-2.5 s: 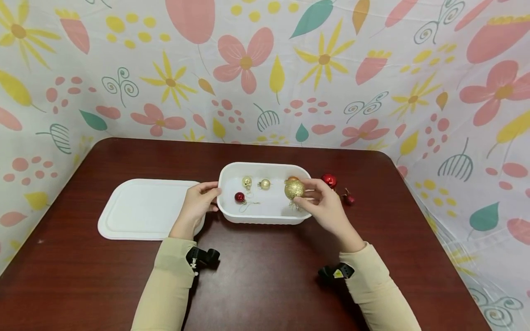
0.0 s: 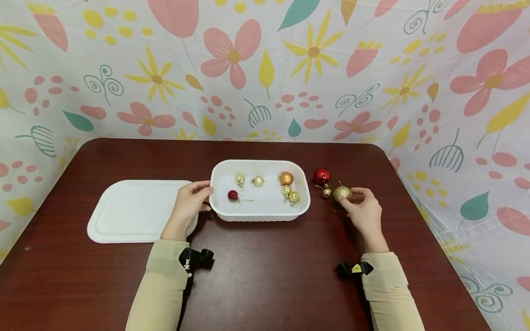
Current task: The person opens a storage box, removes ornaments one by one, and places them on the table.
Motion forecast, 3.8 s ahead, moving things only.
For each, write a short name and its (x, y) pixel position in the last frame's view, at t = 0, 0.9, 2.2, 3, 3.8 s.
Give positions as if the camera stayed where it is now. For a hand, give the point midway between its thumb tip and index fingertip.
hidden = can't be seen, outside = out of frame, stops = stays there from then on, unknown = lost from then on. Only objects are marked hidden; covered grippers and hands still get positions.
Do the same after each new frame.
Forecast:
right hand: (354, 193) (352, 195) (310, 179) (260, 186) (238, 192)

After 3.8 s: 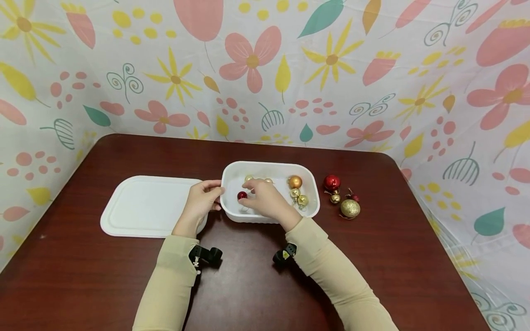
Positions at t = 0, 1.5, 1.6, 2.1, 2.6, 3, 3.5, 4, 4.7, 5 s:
small dark red ball ornament: (242, 196) (249, 192) (251, 191) (266, 187) (292, 186) (318, 187) (351, 189) (363, 195) (366, 205) (365, 205)
right hand: (250, 193) (255, 192) (257, 191) (274, 188) (300, 186) (327, 187) (358, 187) (374, 192) (375, 204) (374, 204)

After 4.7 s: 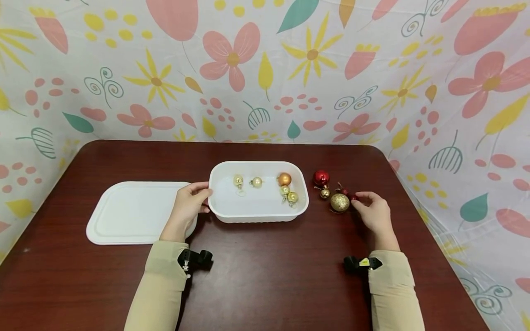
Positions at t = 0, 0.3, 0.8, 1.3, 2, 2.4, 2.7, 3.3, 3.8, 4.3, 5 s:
right hand: (363, 197) (363, 197) (365, 192) (360, 188) (324, 176) (308, 178) (292, 180) (268, 178) (252, 177) (244, 179) (245, 187)

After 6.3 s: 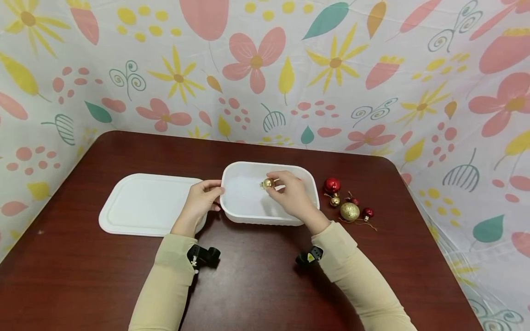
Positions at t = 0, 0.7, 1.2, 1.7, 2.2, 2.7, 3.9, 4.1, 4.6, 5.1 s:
small shiny gold ball ornament: (268, 183) (287, 185) (305, 188) (334, 191) (351, 190) (347, 190) hidden hidden hidden hidden
right hand: (275, 182) (296, 184) (315, 187) (344, 189) (360, 188) (356, 188) (352, 183) (347, 182) (333, 180) (316, 180)

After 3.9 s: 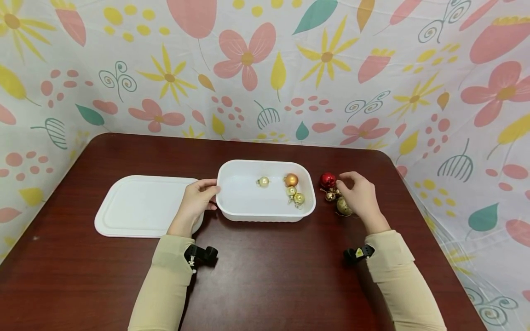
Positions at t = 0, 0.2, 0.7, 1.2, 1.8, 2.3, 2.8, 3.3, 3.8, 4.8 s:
small pale gold ball ornament: (263, 181) (263, 181) (263, 181) (263, 181) (263, 181) (263, 181) (263, 181) (264, 181) (265, 184) (277, 182)
right hand: (347, 178) (342, 177) (328, 176) (311, 176) (293, 176) (279, 177) (271, 179) (271, 180) (273, 183) (284, 181)

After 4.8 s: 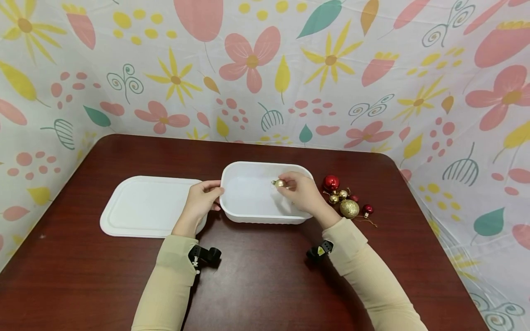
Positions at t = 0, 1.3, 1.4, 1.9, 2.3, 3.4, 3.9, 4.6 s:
small pale gold ball ornament: (280, 184) (323, 189) (328, 190) (351, 196) (366, 200) (368, 204) (365, 206) (360, 209)
right hand: (287, 183) (331, 187) (335, 188) (360, 195) (375, 198) (378, 203) (375, 206) (372, 206)

